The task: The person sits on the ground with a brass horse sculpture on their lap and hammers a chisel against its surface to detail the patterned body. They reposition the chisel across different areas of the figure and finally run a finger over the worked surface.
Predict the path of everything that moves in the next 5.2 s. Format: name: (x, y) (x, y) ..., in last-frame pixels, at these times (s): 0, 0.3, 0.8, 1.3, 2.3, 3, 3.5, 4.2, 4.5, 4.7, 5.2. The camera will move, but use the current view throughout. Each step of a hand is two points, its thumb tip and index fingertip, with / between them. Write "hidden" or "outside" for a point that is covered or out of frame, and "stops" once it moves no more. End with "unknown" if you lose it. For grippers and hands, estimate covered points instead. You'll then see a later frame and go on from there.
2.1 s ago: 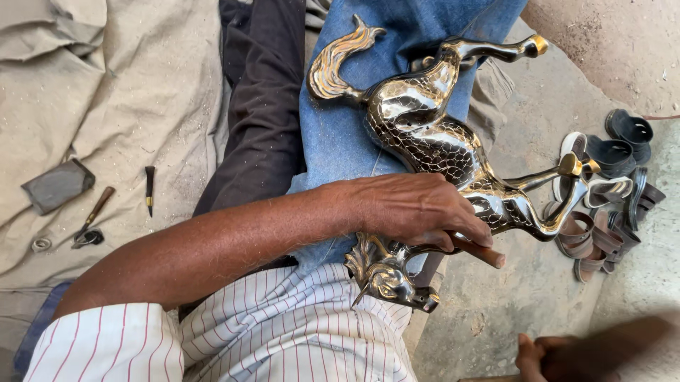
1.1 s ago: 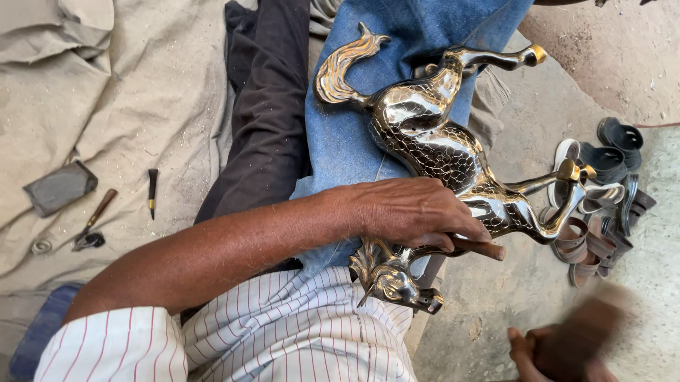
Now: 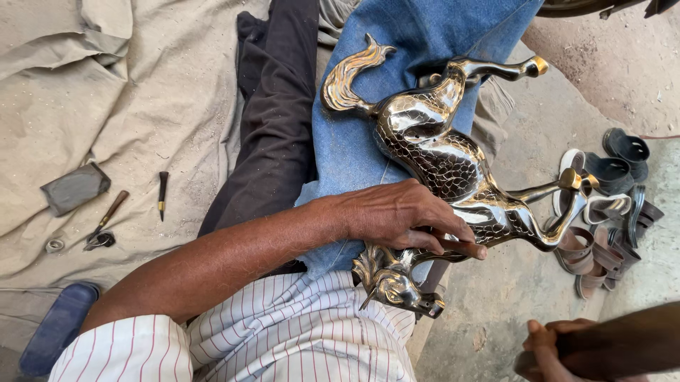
rusty brown chisel: (465, 248) (462, 241) (457, 237) (454, 236) (450, 233) (448, 236) (450, 242) (449, 243) (450, 247) (448, 250) (461, 249)
wooden stick mallet: (606, 346) (535, 298) (554, 287) (601, 286) (543, 272) (568, 268) (591, 271) (568, 286) (535, 278) (601, 318) (583, 337)
left hand: (439, 262)/(477, 245) (441, 257)/(478, 235) (434, 255)/(469, 229) (435, 256)/(470, 224) (431, 256)/(461, 223) (429, 258)/(455, 227) (431, 262)/(460, 232) (431, 265)/(459, 233) (428, 269)/(457, 237) (427, 270)/(456, 239) (448, 272)/(473, 239)
right hand: (531, 331)/(551, 336) (537, 350)/(558, 333) (536, 327)/(564, 312) (540, 292)/(555, 299) (532, 304)/(551, 297) (534, 299)/(535, 287) (530, 303)/(548, 297) (535, 312)/(550, 287) (536, 321)/(551, 298) (533, 304)/(555, 285) (543, 323)/(565, 298)

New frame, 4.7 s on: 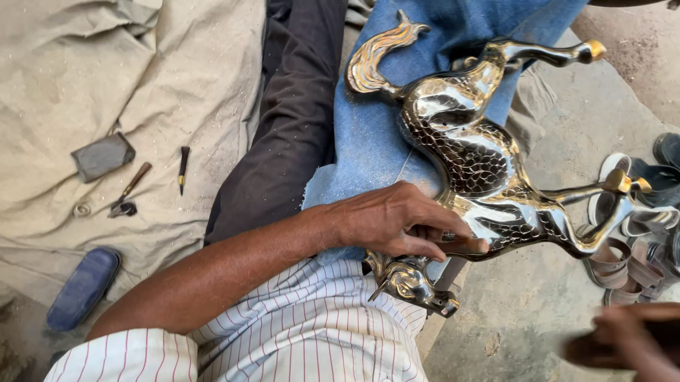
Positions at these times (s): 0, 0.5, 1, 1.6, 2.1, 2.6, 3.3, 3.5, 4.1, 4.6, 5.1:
rusty brown chisel: (465, 247) (480, 248) (485, 250) (481, 242) (481, 242) (474, 241) (482, 220) (495, 216) (489, 199) (482, 197) (488, 205)
wooden stick mallet: (632, 337) (610, 356) (610, 306) (564, 262) (616, 285) (560, 284) (616, 272) (655, 310) outside (647, 142) (591, 203)
left hand: (440, 266)/(475, 237) (463, 271)/(494, 238) (462, 271)/(492, 241) (456, 269)/(486, 231) (459, 266)/(493, 231) (455, 264)/(488, 231) (467, 253)/(493, 216) (486, 244)/(509, 203) (490, 228)/(495, 187) (486, 228)/(486, 186) (488, 236)/(494, 195)
right hand: (555, 314)/(582, 297) (564, 335)/(592, 312) (563, 315)/(579, 299) (554, 304)/(566, 291) (563, 303)/(576, 300) (576, 307)/(591, 295) (588, 311)/(609, 297) (590, 313)/(616, 304) (652, 246)/(666, 233) (641, 238)/(656, 223) (629, 253)/(643, 237)

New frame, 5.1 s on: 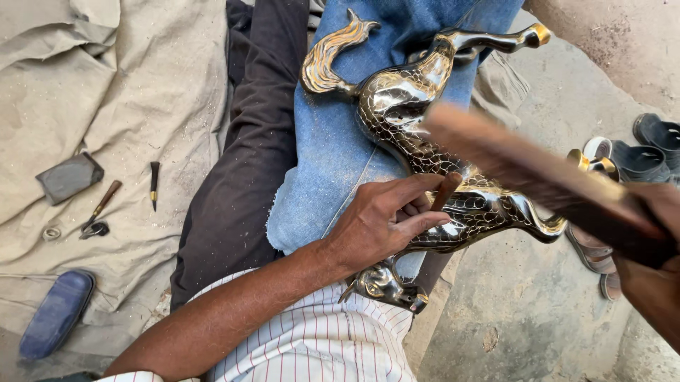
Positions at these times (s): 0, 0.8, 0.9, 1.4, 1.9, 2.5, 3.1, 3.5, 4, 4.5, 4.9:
rusty brown chisel: (443, 193) (452, 209) (449, 209) (451, 209) (450, 212) (446, 210) (439, 203) (433, 203) (425, 197) (423, 194) (417, 198)
wooden stick mallet: (552, 185) (646, 164) (537, 219) (580, 215) (650, 254) (613, 217) (560, 205) (525, 210) (508, 188) (509, 167) (497, 188)
left hand: (446, 225)/(449, 182) (442, 236)/(454, 202) (443, 237)/(453, 206) (440, 241)/(460, 200) (436, 237)/(454, 203) (432, 240)/(458, 201) (429, 235)/(448, 193) (426, 230)/(443, 186) (423, 227)/(433, 183) (419, 229)/(429, 183) (416, 227)/(416, 190)
right hand: (593, 232)/(604, 214) (611, 269)/(611, 236) (595, 265)/(606, 240) (593, 269)/(611, 255) (589, 276)/(607, 266) (587, 263)/(611, 251) (583, 266)/(587, 241) (567, 239)/(583, 224) (569, 238)/(578, 222) (555, 226)/(562, 209) (555, 233)/(559, 216)

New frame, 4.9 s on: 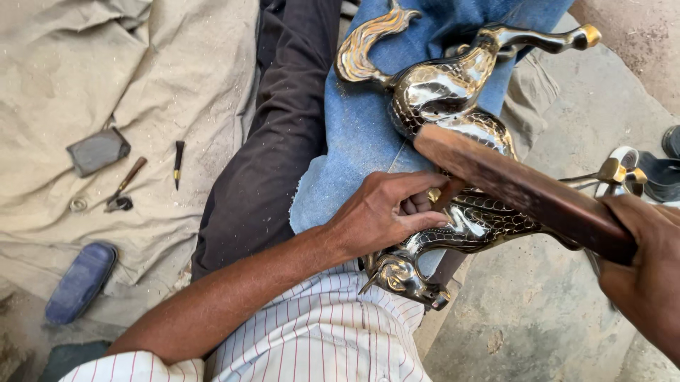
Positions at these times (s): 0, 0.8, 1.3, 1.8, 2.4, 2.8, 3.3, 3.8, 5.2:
rusty brown chisel: (446, 196) (445, 198) (447, 201) (471, 241) (473, 243) (477, 275) (471, 247) (470, 248) (445, 244)
wooden stick mallet: (526, 192) (596, 115) (556, 153) (628, 288) (547, 268) (542, 326) (573, 351) (622, 309) (651, 292)
left hand: (443, 225)/(445, 189) (440, 227)/(445, 187) (440, 232)/(450, 188) (452, 265)/(475, 226) (452, 266)/(478, 237) (445, 283)/(473, 269) (444, 274)/(476, 246) (443, 274)/(482, 244) (423, 268)/(460, 233)
right hand: (584, 243)/(590, 226) (566, 220)/(583, 217) (589, 237)/(595, 216) (559, 301)/(586, 293) (533, 331)/(551, 319) (493, 342)/(506, 344) (507, 335)/(526, 337) (551, 327)/(571, 323) (586, 331)/(613, 311)

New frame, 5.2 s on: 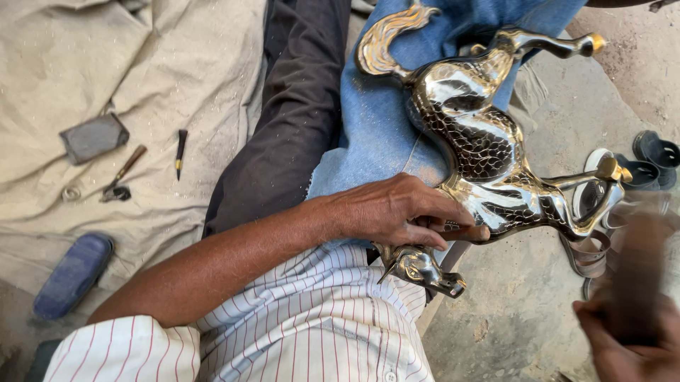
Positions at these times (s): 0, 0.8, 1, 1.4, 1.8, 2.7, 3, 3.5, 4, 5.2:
rusty brown chisel: (465, 235) (451, 191) (483, 214) (460, 263) (443, 301) (424, 252) (416, 232) (459, 222) (477, 250) (475, 239)
wooden stick mallet: (640, 278) (507, 312) (497, 316) (450, 254) hidden hidden hidden hidden (528, 308) (585, 307)
left hand: (443, 257)/(480, 224) (452, 218)/(459, 180) (476, 237)/(492, 198) (460, 269)/(479, 254) (447, 288)/(462, 273) (351, 218)/(364, 201) (400, 233)/(419, 221) (449, 245)/(477, 214) (451, 257)/(498, 244) (453, 252)/(490, 225)
right hand: (581, 314)/(606, 296) (468, 295)/(491, 294) (451, 296)/(467, 300) (425, 277)/(439, 269) (567, 246)/(570, 235) (465, 225)/(472, 216) (447, 182)/(440, 175) (481, 213)/(478, 203) (493, 303)/(514, 293) (524, 319)/(545, 315)

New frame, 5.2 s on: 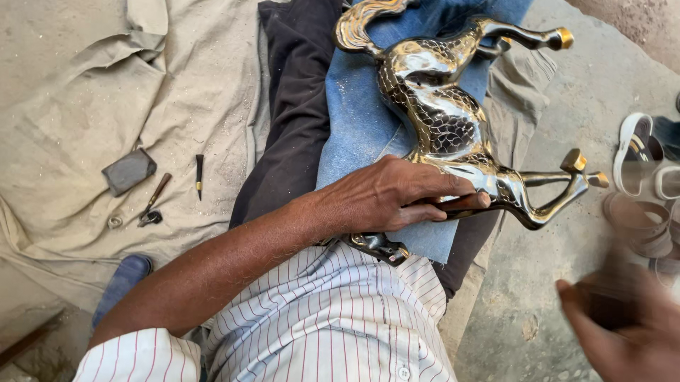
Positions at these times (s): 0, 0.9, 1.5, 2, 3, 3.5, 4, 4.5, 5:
rusty brown chisel: (464, 204) (458, 223) (458, 219) (455, 215) stops
wooden stick mallet: (618, 271) (546, 265) (640, 291) (553, 260) (617, 269) (606, 276) (594, 283) (509, 244) (529, 253)
left hand: (445, 220)/(476, 187) (441, 221)/(473, 208) (434, 222)/(472, 210) (429, 221)/(472, 209) (425, 217)/(471, 208) (420, 213)/(468, 201) (420, 212)/(468, 200) (417, 211)/(466, 200) (418, 208)/(462, 198)
right hand: (551, 293)/(575, 286) (575, 303)/(588, 285) (575, 293)/(590, 289) (562, 285)/(589, 271) (543, 268)/(561, 265) (536, 265)/(556, 260) (533, 266)/(561, 266) (522, 271)/(536, 260) (515, 272)/(528, 261)

